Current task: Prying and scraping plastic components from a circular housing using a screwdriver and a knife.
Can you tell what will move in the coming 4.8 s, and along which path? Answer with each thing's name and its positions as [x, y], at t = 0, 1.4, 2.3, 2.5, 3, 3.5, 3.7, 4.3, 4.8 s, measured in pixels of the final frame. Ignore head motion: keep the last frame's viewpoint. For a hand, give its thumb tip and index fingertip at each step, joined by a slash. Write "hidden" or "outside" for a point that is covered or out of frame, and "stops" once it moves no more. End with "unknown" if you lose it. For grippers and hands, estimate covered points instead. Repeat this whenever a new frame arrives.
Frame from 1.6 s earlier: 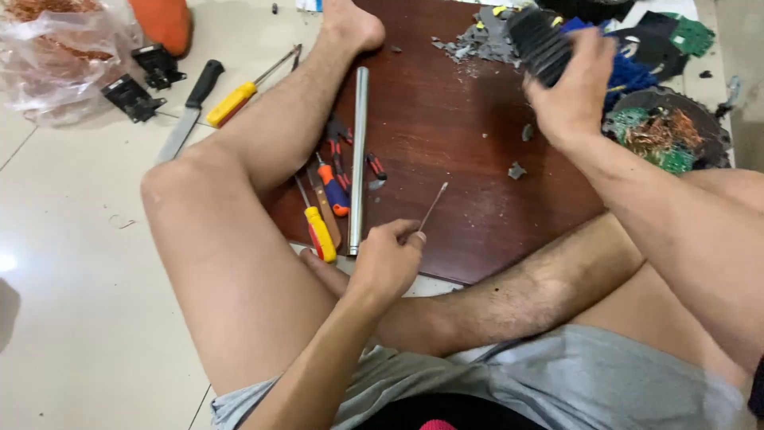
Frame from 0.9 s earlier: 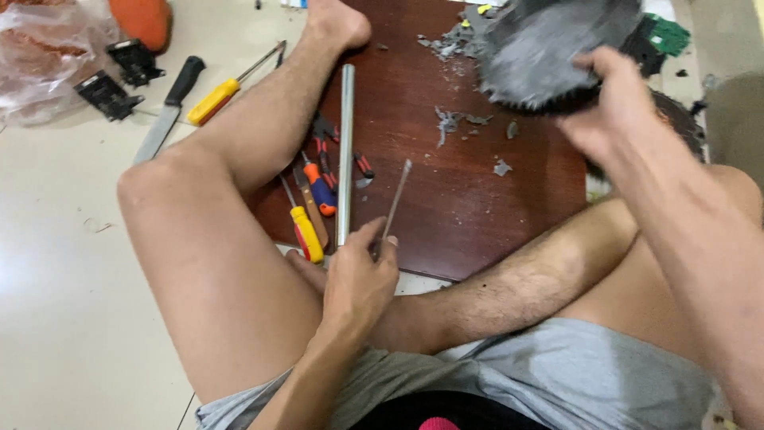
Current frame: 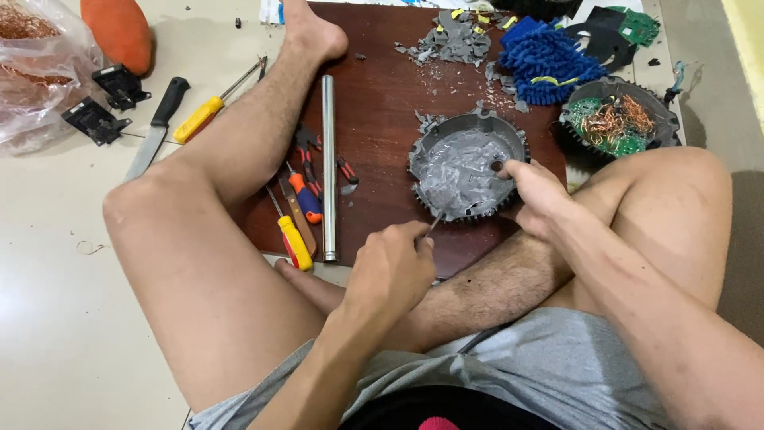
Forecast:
round finned housing with gray coating: [468, 167] [469, 189] stops
flathead screwdriver with dark handle: [430, 228] [436, 233] [441, 212] [446, 215] [447, 227] [457, 230] [455, 229] [432, 233] [432, 230]
left hand: [425, 247]/[428, 235] [425, 255]/[430, 256] [436, 254]/[435, 245] [437, 252]/[431, 243] [426, 253]/[437, 246] [462, 265]/[451, 263] [474, 287]/[445, 247] [422, 261]/[424, 249] [414, 253]/[418, 252]
right hand: [499, 171]/[507, 160] [504, 132]/[515, 140] [513, 144]/[526, 150] [522, 143]/[530, 152] [518, 145]/[525, 155] [521, 145]/[524, 165] [519, 146]/[528, 154] stops

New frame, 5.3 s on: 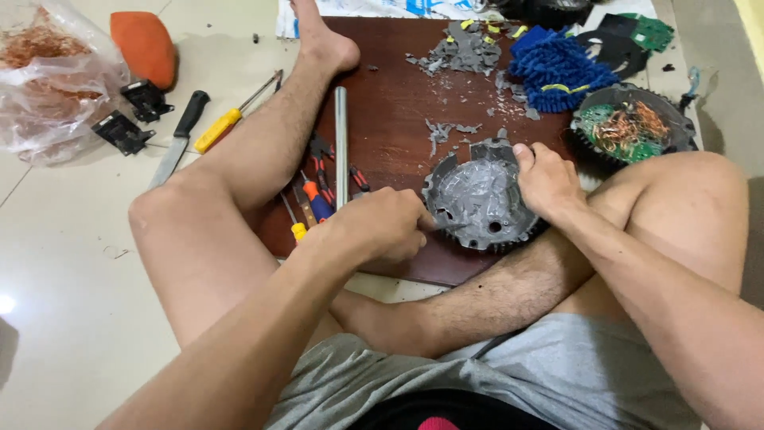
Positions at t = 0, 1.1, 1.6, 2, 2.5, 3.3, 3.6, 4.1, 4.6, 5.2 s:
flathead screwdriver with dark handle: [443, 222] [459, 235] [451, 225] [448, 221] [446, 224] [454, 223] [457, 229] [465, 231] [450, 236] [454, 223]
left hand: [418, 239]/[425, 237] [446, 261]/[446, 251] [441, 269]/[440, 252] [426, 269]/[431, 258] [409, 253]/[418, 244] [426, 253]/[431, 253] [452, 260]/[451, 250] [481, 246]/[476, 241] [448, 250]/[453, 243] [445, 249]/[455, 246]
right hand: [519, 146]/[527, 154] [530, 146]/[538, 150] [524, 146]/[536, 153] [526, 147]/[537, 154] [528, 147]/[537, 155] [522, 152]/[533, 157] [522, 147]/[531, 154] [534, 152]/[542, 159] [506, 138]/[517, 159] [506, 149]/[512, 171]

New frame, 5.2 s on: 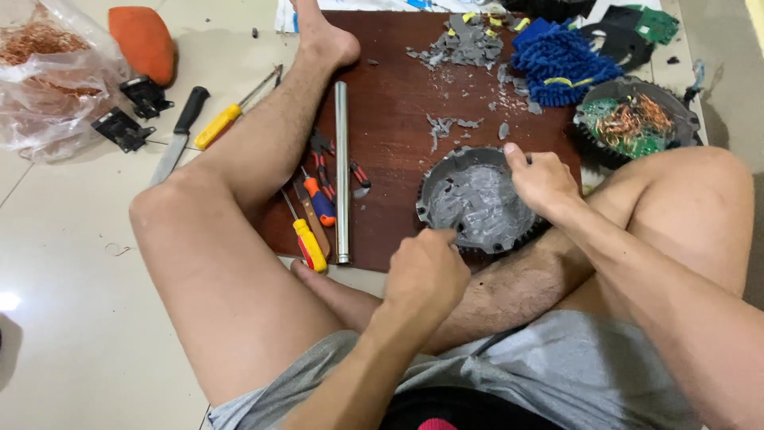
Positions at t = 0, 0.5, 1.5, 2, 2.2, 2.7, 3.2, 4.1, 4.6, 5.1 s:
flathead screwdriver with dark handle: [455, 226] [459, 218] [450, 219] [455, 220] [457, 221] [462, 223] [466, 231] [469, 223] [471, 237] [471, 222]
left hand: [446, 251]/[456, 249] [446, 262]/[452, 261] [454, 212]/[458, 224] [469, 216]/[462, 218] [470, 214]/[461, 211] [467, 272]/[465, 258] [470, 277]/[467, 264] [464, 264]/[461, 250] [471, 266]/[464, 265] [444, 257]/[446, 262]
right hand: [508, 150]/[514, 171] [513, 155]/[519, 176] [515, 154]/[525, 175] [513, 155]/[519, 177] [511, 155]/[516, 178] [514, 151]/[525, 169] [516, 151]/[527, 169] [518, 152]/[532, 168] [513, 152]/[526, 171] [508, 154]/[521, 167]

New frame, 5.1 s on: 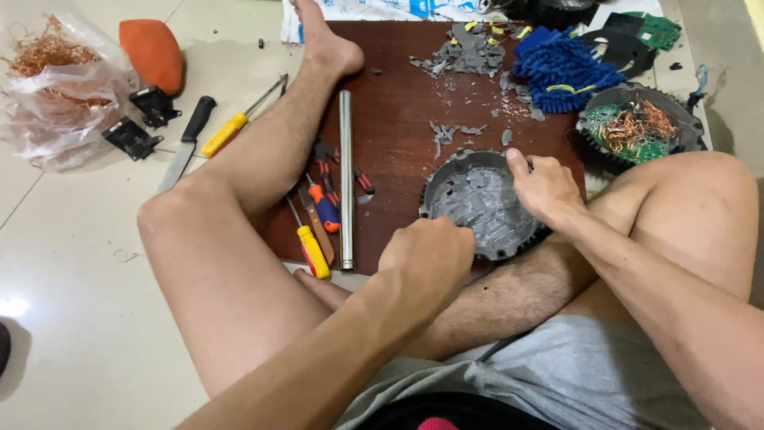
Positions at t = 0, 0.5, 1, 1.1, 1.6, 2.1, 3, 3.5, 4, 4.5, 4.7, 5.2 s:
round finned housing with gray coating: [481, 204] [479, 203] [472, 211] [472, 210] [475, 213] [475, 214] [469, 211] [466, 210] [471, 210] [472, 211] stops
flathead screwdriver with dark handle: [473, 223] [463, 226] [437, 235] [438, 235] [436, 222] [435, 222] [434, 228] [436, 237] [445, 237] [446, 233] [448, 231] [454, 226]
left hand: [446, 258]/[448, 263] [435, 259]/[442, 263] [410, 248]/[420, 254] [408, 247]/[420, 257] [405, 233]/[411, 236] [402, 227]/[416, 230] [409, 242]/[419, 238] [410, 255]/[420, 261] [417, 259]/[432, 255] [417, 249]/[428, 249] [415, 246]/[429, 251] [424, 232]/[437, 236]
right hand: [510, 154]/[523, 168] [512, 154]/[518, 172] [496, 157]/[497, 173] [492, 156]/[493, 174] [493, 159]/[497, 174] [494, 160]/[500, 174] [494, 158]/[494, 175] [489, 157]/[496, 172] [498, 155]/[500, 172] [493, 156]/[495, 170] stops

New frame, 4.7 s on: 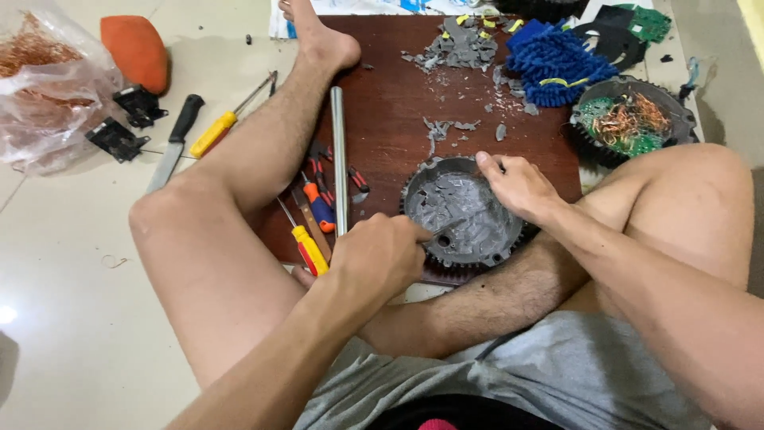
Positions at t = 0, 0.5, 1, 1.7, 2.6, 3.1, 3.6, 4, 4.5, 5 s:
round finned housing with gray coating: [463, 214] [465, 215] [466, 214] [468, 209] [471, 205] [471, 203] [469, 201] [473, 205] stops
flathead screwdriver with dark handle: [438, 232] [444, 226] [445, 228] [456, 243] [473, 233] [474, 226] [469, 232] [473, 232] [482, 227] [479, 214]
left hand: [405, 247]/[420, 252] [414, 233]/[428, 236] [430, 232]/[433, 234] [432, 278]/[438, 277] [467, 262]/[461, 252] [455, 250]/[466, 244] [455, 272]/[457, 269] [462, 257]/[465, 254] [455, 264]/[456, 266] [449, 254]/[452, 259]
right hand: [483, 157]/[485, 171] [482, 158]/[486, 174] [483, 159]/[488, 173] [491, 156]/[495, 176] [495, 154]/[502, 172] [496, 152]/[502, 170] [495, 150]/[500, 173] [506, 151]/[508, 169] stops

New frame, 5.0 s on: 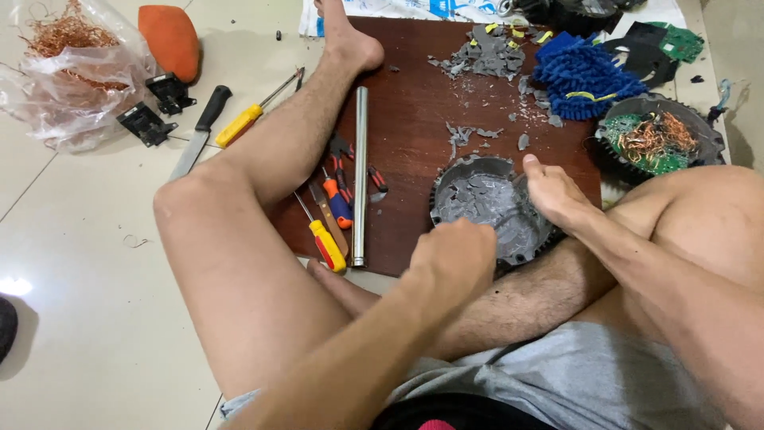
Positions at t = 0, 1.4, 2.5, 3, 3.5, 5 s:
round finned housing with gray coating: [493, 211] [483, 209] [485, 207] [487, 209] [485, 208] [476, 210]
flathead screwdriver with dark handle: [500, 221] [479, 253] [493, 253] [498, 249] [491, 237] [439, 248]
left hand: [467, 259]/[469, 264] [450, 265]/[460, 275] [465, 279]/[479, 279] [478, 282]/[498, 261] [478, 254]/[466, 263] [411, 274]/[412, 272]
right hand: [531, 158]/[530, 181] [515, 149]/[519, 174] [514, 148]/[519, 168] [514, 150]/[521, 168] [514, 149]/[521, 169] [509, 143]/[506, 174]

